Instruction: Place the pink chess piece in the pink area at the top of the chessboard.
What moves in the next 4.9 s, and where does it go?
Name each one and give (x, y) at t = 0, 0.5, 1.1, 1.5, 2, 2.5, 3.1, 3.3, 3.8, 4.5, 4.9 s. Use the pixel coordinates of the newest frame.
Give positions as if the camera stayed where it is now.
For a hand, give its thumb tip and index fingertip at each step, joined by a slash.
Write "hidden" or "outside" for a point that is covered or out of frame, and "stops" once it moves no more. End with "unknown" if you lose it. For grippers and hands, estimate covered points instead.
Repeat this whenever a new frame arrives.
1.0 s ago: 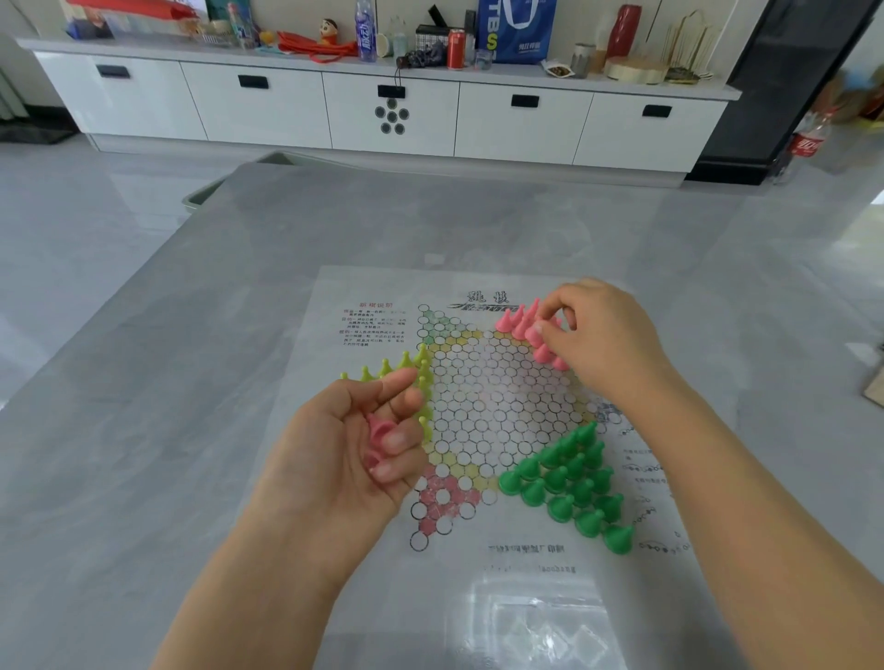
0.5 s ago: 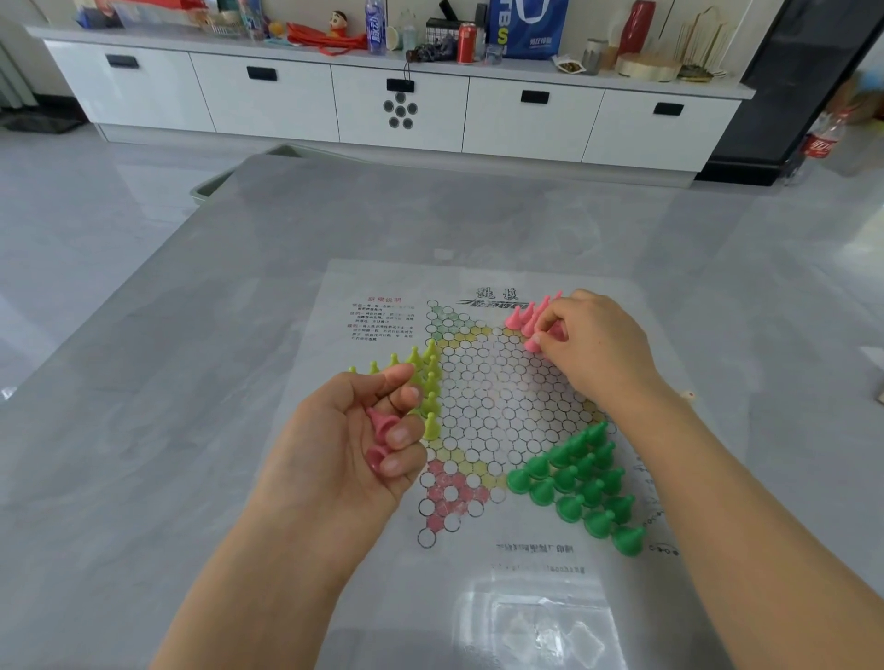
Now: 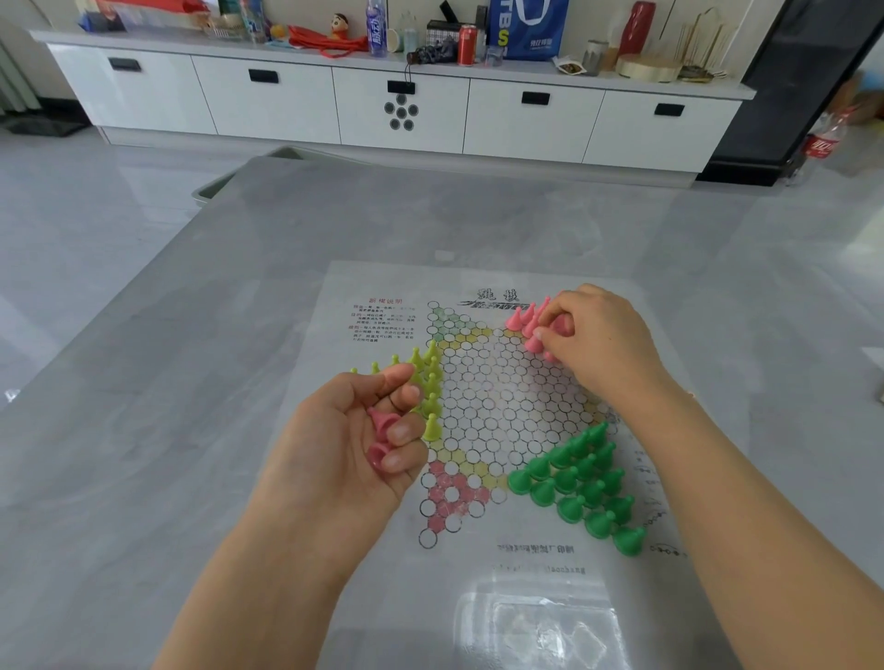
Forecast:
pink cone-shaped game piece: (383, 423) (401, 386) (459, 319) (520, 327) (513, 334) (515, 335) hidden hidden hidden hidden (517, 336)
pink cone-shaped game piece: (377, 453) (397, 420) (381, 423) (357, 427) (354, 429) (351, 429) (375, 416) (377, 410) (376, 394) (392, 367) (494, 309)
left hand: (402, 391)/(413, 375) (376, 352)/(436, 336) (374, 362)/(411, 344) (379, 384)/(403, 361) (378, 380)/(404, 359) (373, 379)/(400, 356) (374, 357)/(412, 341) (357, 349)/(414, 331) (391, 356)/(431, 337) (382, 344)/(407, 353) (345, 347)/(345, 320)
right hand: (536, 325)/(535, 327) (423, 353)/(410, 356) (451, 320)/(449, 313) (509, 323)/(514, 320) (508, 330)/(510, 325) (512, 327)/(514, 326) (428, 352)/(411, 347) (392, 414)/(367, 394) (390, 392)/(384, 391) (387, 355)/(383, 358) (494, 305)/(493, 308)

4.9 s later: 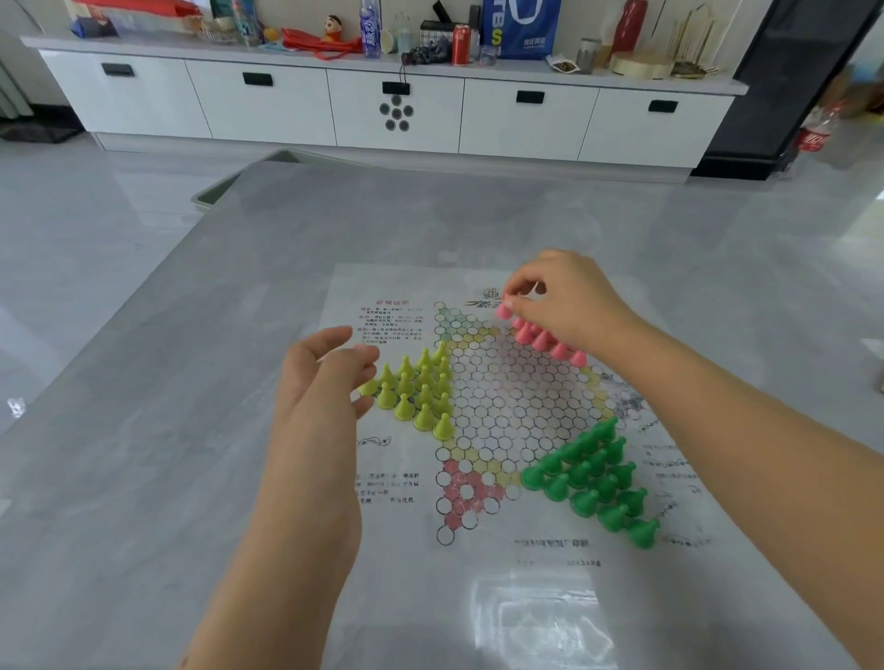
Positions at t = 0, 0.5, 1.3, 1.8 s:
pink cone-shaped game piece: (504, 308) (504, 328) stops
left hand: (362, 349)/(361, 323) (372, 344)/(377, 309) (414, 393)/(373, 313) (448, 418)/(409, 332)
right hand: (502, 304)/(501, 307) (494, 322)/(502, 320) (641, 302)/(627, 296) (657, 375)/(639, 368)

